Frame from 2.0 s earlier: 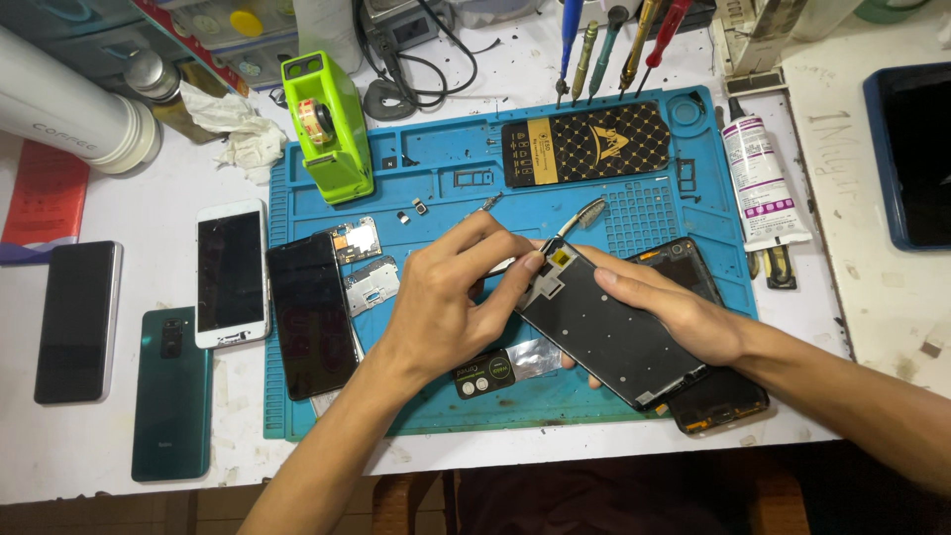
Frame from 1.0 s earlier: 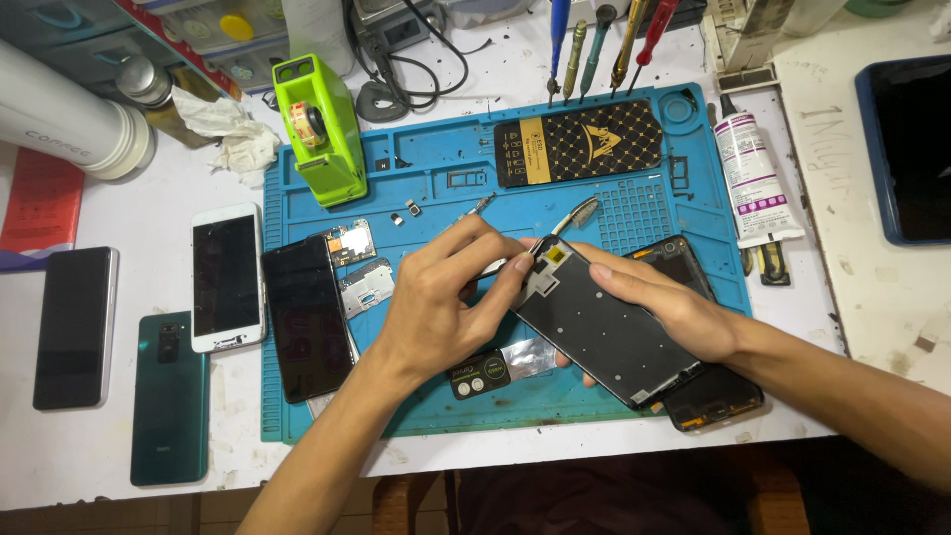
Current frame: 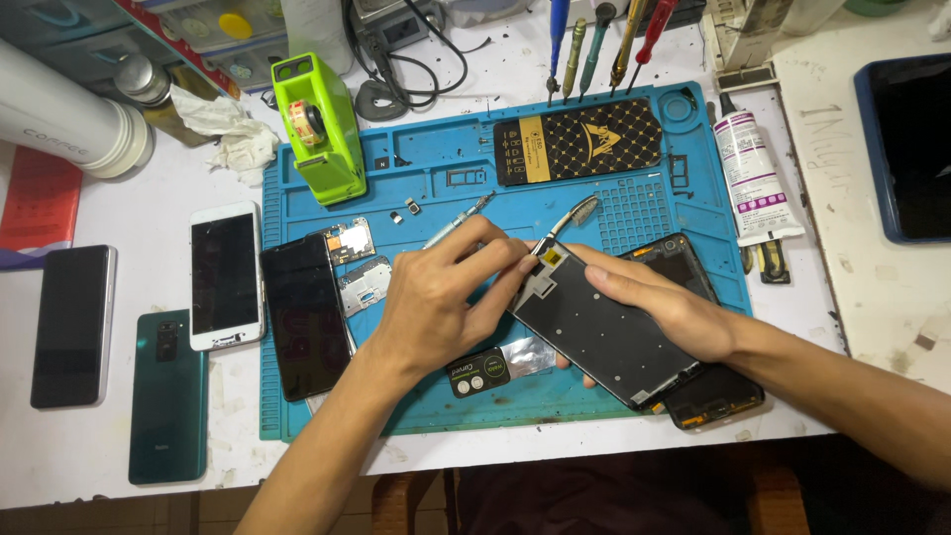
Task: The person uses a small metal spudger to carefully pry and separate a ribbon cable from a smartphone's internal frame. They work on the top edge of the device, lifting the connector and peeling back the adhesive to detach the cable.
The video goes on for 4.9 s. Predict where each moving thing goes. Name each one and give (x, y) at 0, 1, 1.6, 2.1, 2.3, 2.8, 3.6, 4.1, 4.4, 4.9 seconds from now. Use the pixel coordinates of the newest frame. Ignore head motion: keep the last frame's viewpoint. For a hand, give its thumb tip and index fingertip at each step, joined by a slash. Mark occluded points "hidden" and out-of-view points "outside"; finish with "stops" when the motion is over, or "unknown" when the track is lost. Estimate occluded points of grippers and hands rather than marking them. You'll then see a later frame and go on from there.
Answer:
right hand: (585, 269)/(533, 254) (584, 279)/(534, 276) (592, 273)/(524, 257) (598, 274)/(530, 254) (590, 265)/(535, 244) (586, 275)/(534, 270) (600, 283)/(529, 276) (595, 285)/(528, 277) (589, 274)/(522, 266) (600, 284)/(532, 281)

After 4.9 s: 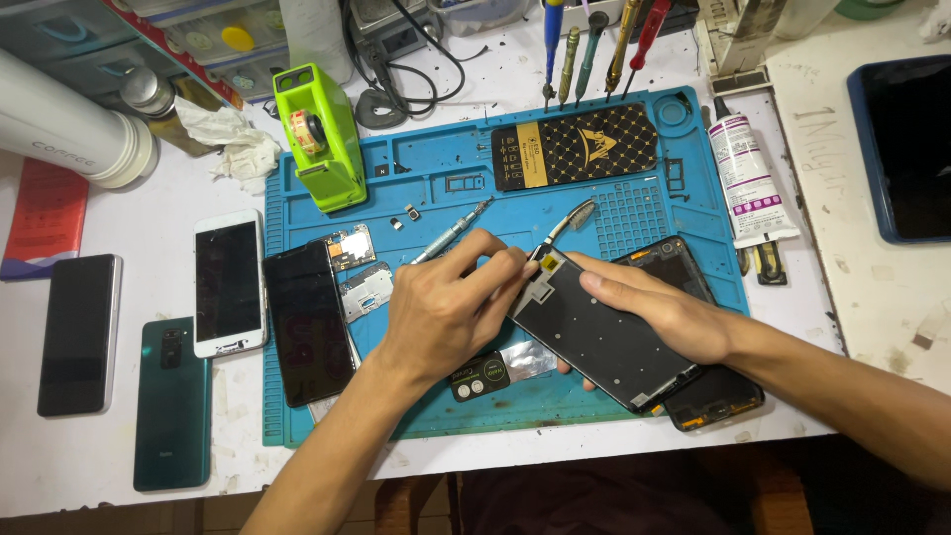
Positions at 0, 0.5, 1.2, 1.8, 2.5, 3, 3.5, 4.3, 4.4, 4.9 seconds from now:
right hand: (595, 286)/(530, 284) (584, 283)/(515, 274) stops

